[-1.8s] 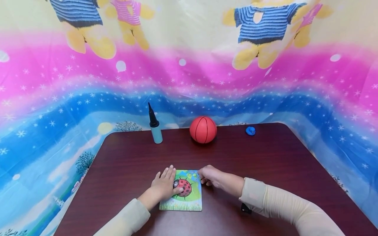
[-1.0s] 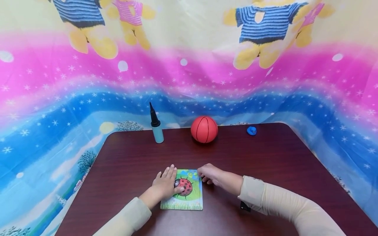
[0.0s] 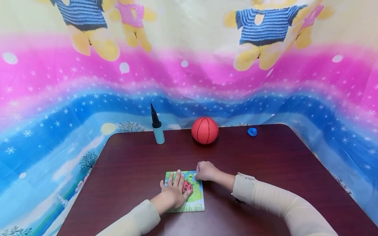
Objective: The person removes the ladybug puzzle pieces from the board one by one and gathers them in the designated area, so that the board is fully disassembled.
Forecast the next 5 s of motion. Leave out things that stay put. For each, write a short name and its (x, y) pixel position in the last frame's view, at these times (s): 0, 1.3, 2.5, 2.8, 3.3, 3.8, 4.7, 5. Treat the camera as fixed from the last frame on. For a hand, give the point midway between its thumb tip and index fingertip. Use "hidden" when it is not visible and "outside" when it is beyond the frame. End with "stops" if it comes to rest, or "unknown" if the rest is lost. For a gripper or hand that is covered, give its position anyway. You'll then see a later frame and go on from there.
blue and green corner puzzle piece: (194, 177) (243, 164) (263, 159) (260, 159) stops
right hand: (199, 177) (249, 160) (267, 155) (265, 151) (225, 152) (195, 174) (187, 182) (192, 178)

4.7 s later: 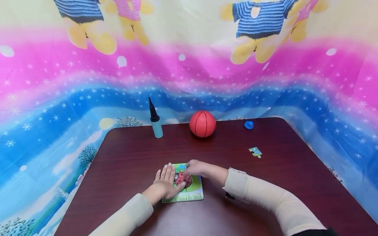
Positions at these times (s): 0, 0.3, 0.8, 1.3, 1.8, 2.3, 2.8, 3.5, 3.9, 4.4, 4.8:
blue, green and red edge puzzle piece: (182, 170) (182, 170) (182, 170) (182, 170) (183, 169) (183, 169) (183, 170) (181, 170) (197, 150) (227, 148) (229, 154)
right hand: (186, 174) (190, 170) (190, 169) (186, 171) (186, 169) (186, 169) (186, 168) (187, 170) (204, 151) (233, 147) (234, 151)

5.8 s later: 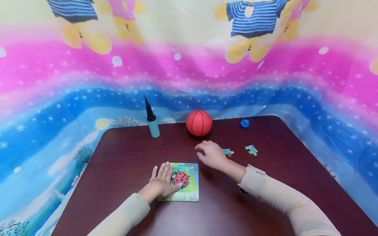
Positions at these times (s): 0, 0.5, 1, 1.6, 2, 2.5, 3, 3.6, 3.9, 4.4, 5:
left hand: (178, 175) (169, 178) unknown
right hand: (198, 152) (179, 169) (174, 172) (173, 167) (171, 165) (172, 166) (172, 167) (169, 172) (170, 170) (172, 168) (174, 171)

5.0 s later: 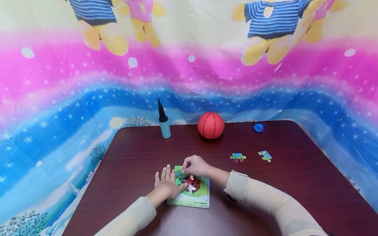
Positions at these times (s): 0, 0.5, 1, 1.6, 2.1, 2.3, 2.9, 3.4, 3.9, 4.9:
green corner puzzle piece: (180, 172) (179, 175) (181, 170) (205, 151) (215, 156) stops
right hand: (185, 173) (184, 178) (186, 169) (209, 148) (218, 153) (219, 153) (212, 151) (196, 191) (199, 190) (207, 185)

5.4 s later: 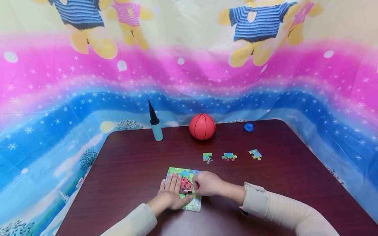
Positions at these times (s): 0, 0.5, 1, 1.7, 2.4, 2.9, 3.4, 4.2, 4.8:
red and green edge puzzle piece: (194, 186) (195, 184) (195, 183) (199, 177) (233, 172) (260, 170) (267, 173) stops
right hand: (199, 193) (199, 184) (199, 183) (202, 174) (237, 168) (262, 165) (270, 170) (241, 168) (186, 190)

